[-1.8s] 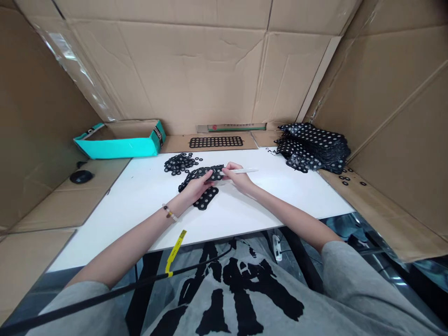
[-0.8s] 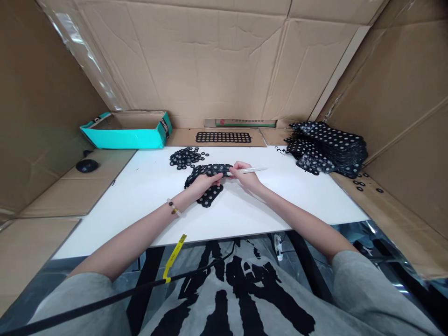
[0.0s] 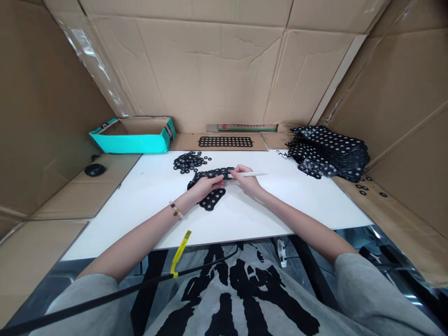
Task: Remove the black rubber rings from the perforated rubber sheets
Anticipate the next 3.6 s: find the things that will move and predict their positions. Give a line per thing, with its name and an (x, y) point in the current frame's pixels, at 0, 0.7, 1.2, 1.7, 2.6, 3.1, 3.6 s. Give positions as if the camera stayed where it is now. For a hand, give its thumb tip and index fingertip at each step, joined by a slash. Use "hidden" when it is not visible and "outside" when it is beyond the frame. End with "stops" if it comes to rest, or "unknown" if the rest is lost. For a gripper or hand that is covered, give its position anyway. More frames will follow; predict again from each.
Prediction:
right hand: (232, 171)/(237, 177) (234, 169)/(241, 175) (231, 173)/(236, 179) (231, 172)/(235, 178) (229, 174)/(234, 179) (233, 170)/(235, 174) (240, 164)/(235, 175)

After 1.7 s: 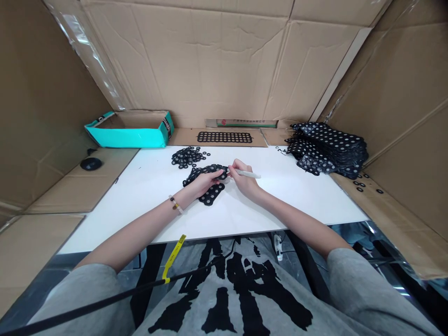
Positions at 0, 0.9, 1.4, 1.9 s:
right hand: (230, 167)/(234, 174) (228, 169)/(233, 174) (231, 166)/(233, 169) (239, 160)/(234, 170)

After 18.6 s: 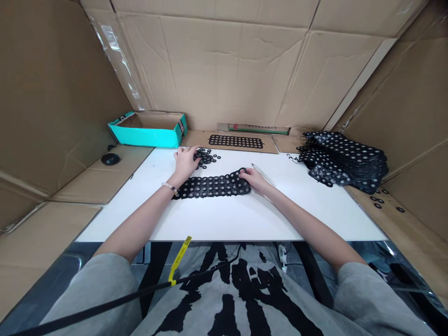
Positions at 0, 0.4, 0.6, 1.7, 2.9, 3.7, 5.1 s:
black perforated rubber sheet: (211, 187) (209, 188) (208, 189) (209, 189) (212, 190) (214, 189) (218, 193)
left hand: (200, 158)/(202, 150) (235, 180)/(234, 175) (234, 180)/(232, 178) (231, 177)/(230, 177) (228, 176)/(229, 178) (206, 158)/(207, 157) (232, 183)/(231, 182)
right hand: (239, 176)/(241, 176) (236, 176)/(234, 176) (234, 177)/(234, 179) (234, 178)/(235, 179) (234, 183)/(232, 183) stops

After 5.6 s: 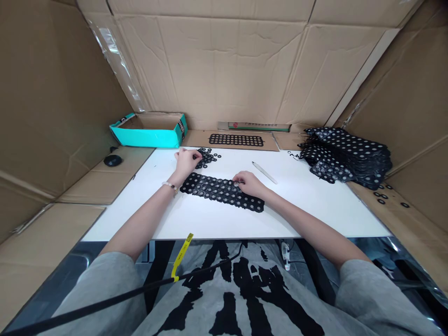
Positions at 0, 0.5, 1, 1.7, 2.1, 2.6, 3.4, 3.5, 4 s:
black perforated rubber sheet: (221, 190) (222, 194) (226, 192) (231, 191) (232, 193) (236, 193) stops
left hand: (202, 157)/(202, 156) (233, 187)/(230, 183) (202, 157)/(203, 157) (230, 179)/(230, 179) (235, 184)/(232, 181) (200, 154)/(199, 154) (230, 178)/(228, 178) (221, 169)/(219, 169) (205, 152)/(206, 151)

